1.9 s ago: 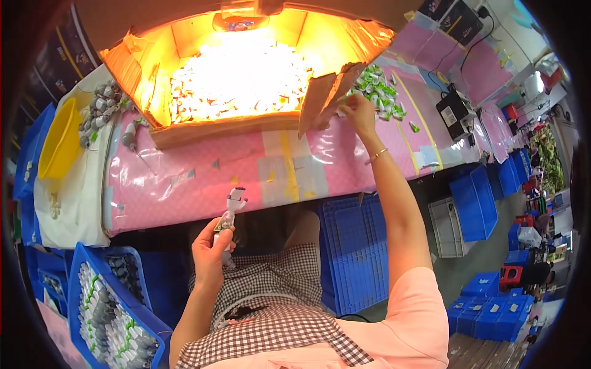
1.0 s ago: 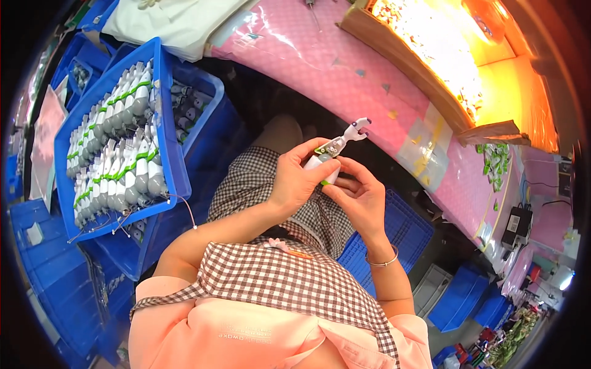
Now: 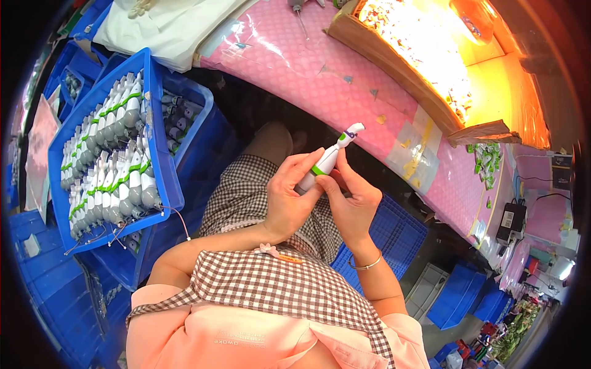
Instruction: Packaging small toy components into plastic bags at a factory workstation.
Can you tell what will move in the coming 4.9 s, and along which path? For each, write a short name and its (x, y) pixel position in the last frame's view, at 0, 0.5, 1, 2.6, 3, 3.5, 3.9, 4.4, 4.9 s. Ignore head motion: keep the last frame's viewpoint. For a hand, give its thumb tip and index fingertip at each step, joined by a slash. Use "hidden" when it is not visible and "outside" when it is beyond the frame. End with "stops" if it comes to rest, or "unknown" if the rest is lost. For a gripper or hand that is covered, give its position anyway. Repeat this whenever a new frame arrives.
white and grey toy arm: (320, 167) (305, 178) (255, 196) (99, 191) hidden hidden hidden hidden hidden
white and green shell cover: (327, 161) (311, 173) hidden hidden hidden hidden hidden hidden hidden
white and grey toy arm: hidden hidden hidden hidden hidden hidden (289, 167) (286, 176) (283, 186)
left hand: (321, 183)/(321, 150) (309, 196)/(308, 163) (263, 198)/(262, 188) (99, 180)/(92, 173) (114, 183)/(103, 175) (211, 275)/(200, 284) (226, 226)/(215, 222) (227, 231)/(218, 228) (229, 234)/(218, 233)
right hand: (323, 178)/(339, 147) (326, 163)/(325, 148) (286, 201)/(270, 177) (374, 132)/(367, 127) (390, 139)/(386, 126) (370, 147)/(369, 121) (292, 169)/(286, 156) (270, 155)/(266, 151) (279, 158)/(278, 152)

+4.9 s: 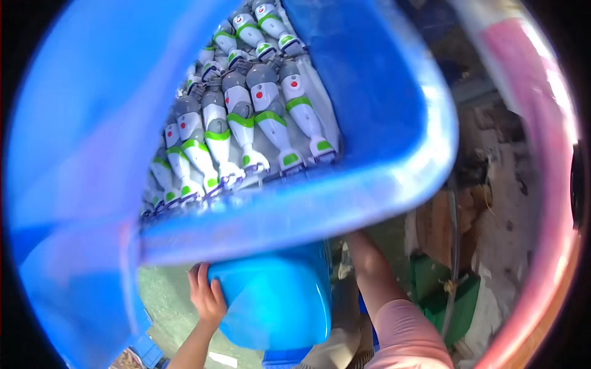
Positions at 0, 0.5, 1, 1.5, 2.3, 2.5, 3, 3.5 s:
white and grey toy arm: (335, 321) (319, 342) outside outside outside outside outside outside
left hand: (216, 280)/(206, 263) (324, 359)/(335, 344) unknown
right hand: (342, 206)/(346, 199) outside unknown

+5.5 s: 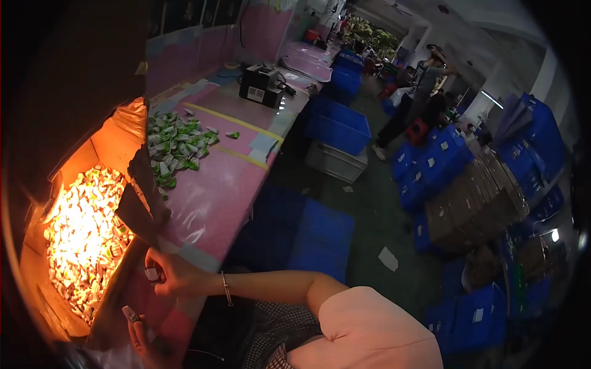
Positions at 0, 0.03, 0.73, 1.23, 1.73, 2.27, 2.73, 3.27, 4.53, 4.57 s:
white and grey toy arm: (139, 328) (143, 329) (187, 323) (199, 323) (190, 324) (176, 329) (179, 336) (190, 323) (215, 349) (217, 354)
white and purple toy hand: (152, 274) (160, 270) (178, 284) (197, 281) (178, 284) (142, 295) (143, 301) (159, 282) (193, 313) (193, 318)
white and green shell cover: hidden hidden hidden hidden hidden (197, 198) (182, 325) (194, 296) (211, 339) (213, 345)
left hand: (139, 312)/(133, 297) (139, 315)/(134, 300) (194, 315)/(182, 304) (209, 315)/(195, 304) (195, 318)/(185, 307) (169, 321)/(169, 311) (167, 325)/(164, 313) (194, 317)/(174, 304) (228, 348)/(196, 330) (229, 351)/(200, 335)
right hand: (160, 276)/(156, 265) (164, 278)/(159, 266) (180, 294)/(175, 287) (199, 296)/(191, 282) (197, 238)/(191, 229) (198, 203)/(190, 192) (191, 328)/(178, 319) (204, 308)/(184, 280) (202, 330)/(190, 324) (202, 336)/(191, 331)

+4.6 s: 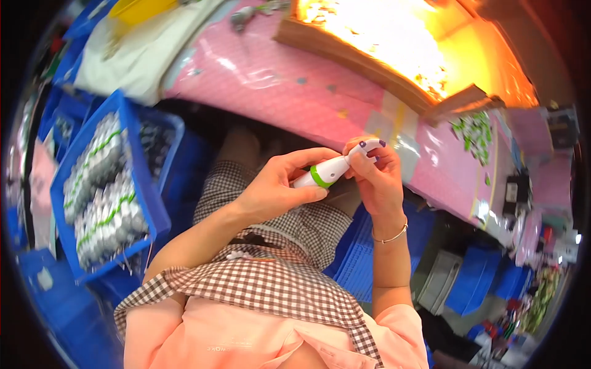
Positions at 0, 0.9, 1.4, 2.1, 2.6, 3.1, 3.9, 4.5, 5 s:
white and grey toy arm: (319, 176) (136, 268) (92, 237) hidden hidden hidden hidden hidden hidden
white and green shell cover: (331, 171) (136, 255) hidden hidden hidden hidden hidden hidden hidden
white and grey toy arm: hidden hidden hidden (249, 64) (234, 103) (246, 95) (282, 113) (353, 166) (342, 163)
left hand: (327, 190)/(336, 155) (121, 237)/(135, 241) (96, 233)/(92, 228) (207, 70)/(230, 86) (244, 83)/(241, 94) (263, 90)/(257, 91) (301, 98)/(302, 103) (366, 178)/(367, 157) (357, 170)/(357, 157)
right hand: (348, 158)/(346, 144) (147, 228)/(130, 231) (204, 67)/(198, 60) (242, 72)/(252, 50) (295, 74)/(299, 58) (278, 40)/(273, 24) (329, 101)/(321, 92) (388, 159)/(383, 151) (376, 167)/(375, 156)

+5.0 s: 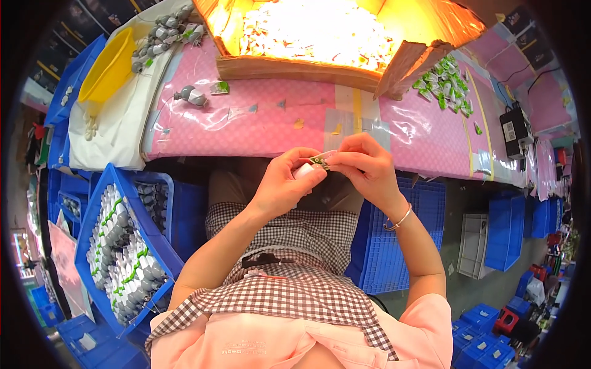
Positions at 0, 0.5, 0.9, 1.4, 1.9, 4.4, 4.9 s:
white and grey toy arm: (307, 170) (295, 172) (285, 160) (260, 130) (260, 137) (251, 174) (262, 178)
white and purple toy hand: hidden hidden hidden hidden (301, 82) (259, 121) (282, 126)
left hand: (322, 171)/(321, 158) (311, 174)/(306, 154) (300, 158)/(291, 134) (273, 124)/(271, 114) (274, 131)/(274, 119) (260, 172)/(256, 150) (273, 181)/(259, 155)
right hand: (340, 162)/(333, 152) (324, 153)/(328, 148) (302, 136)/(305, 133) (322, 22)/(328, 28) (297, 86)/(293, 72) (275, 175)/(274, 142) (281, 179)/(279, 147)

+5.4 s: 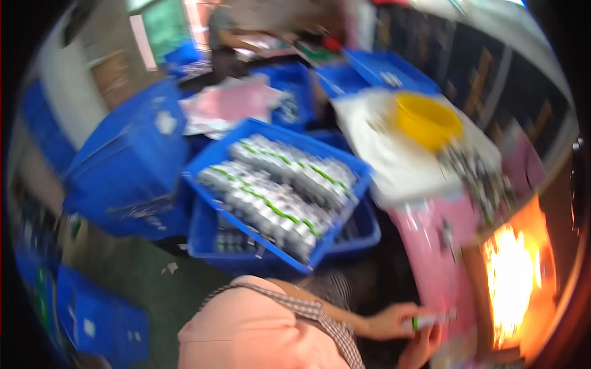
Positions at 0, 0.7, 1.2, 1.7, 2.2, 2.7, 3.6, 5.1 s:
white and grey toy arm: (417, 323) (369, 320) (353, 316) (217, 149) (212, 176) hidden hidden hidden
white and purple toy hand: (447, 317) (407, 316) (304, 219) (227, 138) hidden hidden hidden hidden
white and green shell cover: (426, 321) (382, 318) hidden hidden hidden hidden hidden hidden
white and grey toy arm: (448, 234) (448, 234) (448, 234) (448, 234) (441, 224) (423, 274) (407, 353) (404, 338)
left hand: (413, 335)/(429, 314) (395, 314)/(389, 322) (354, 322)/(349, 321) (224, 157)/(224, 150) (211, 181)/(214, 173) (435, 273)/(427, 264) (409, 352)/(408, 353) (402, 348)/(411, 340)
right hand: (429, 322)/(432, 314) (397, 318)/(399, 314) (364, 322)/(365, 320) (371, 273)/(378, 259) (443, 230)/(447, 222) (422, 278)/(438, 259) (428, 362)/(433, 357) (418, 348)/(422, 347)

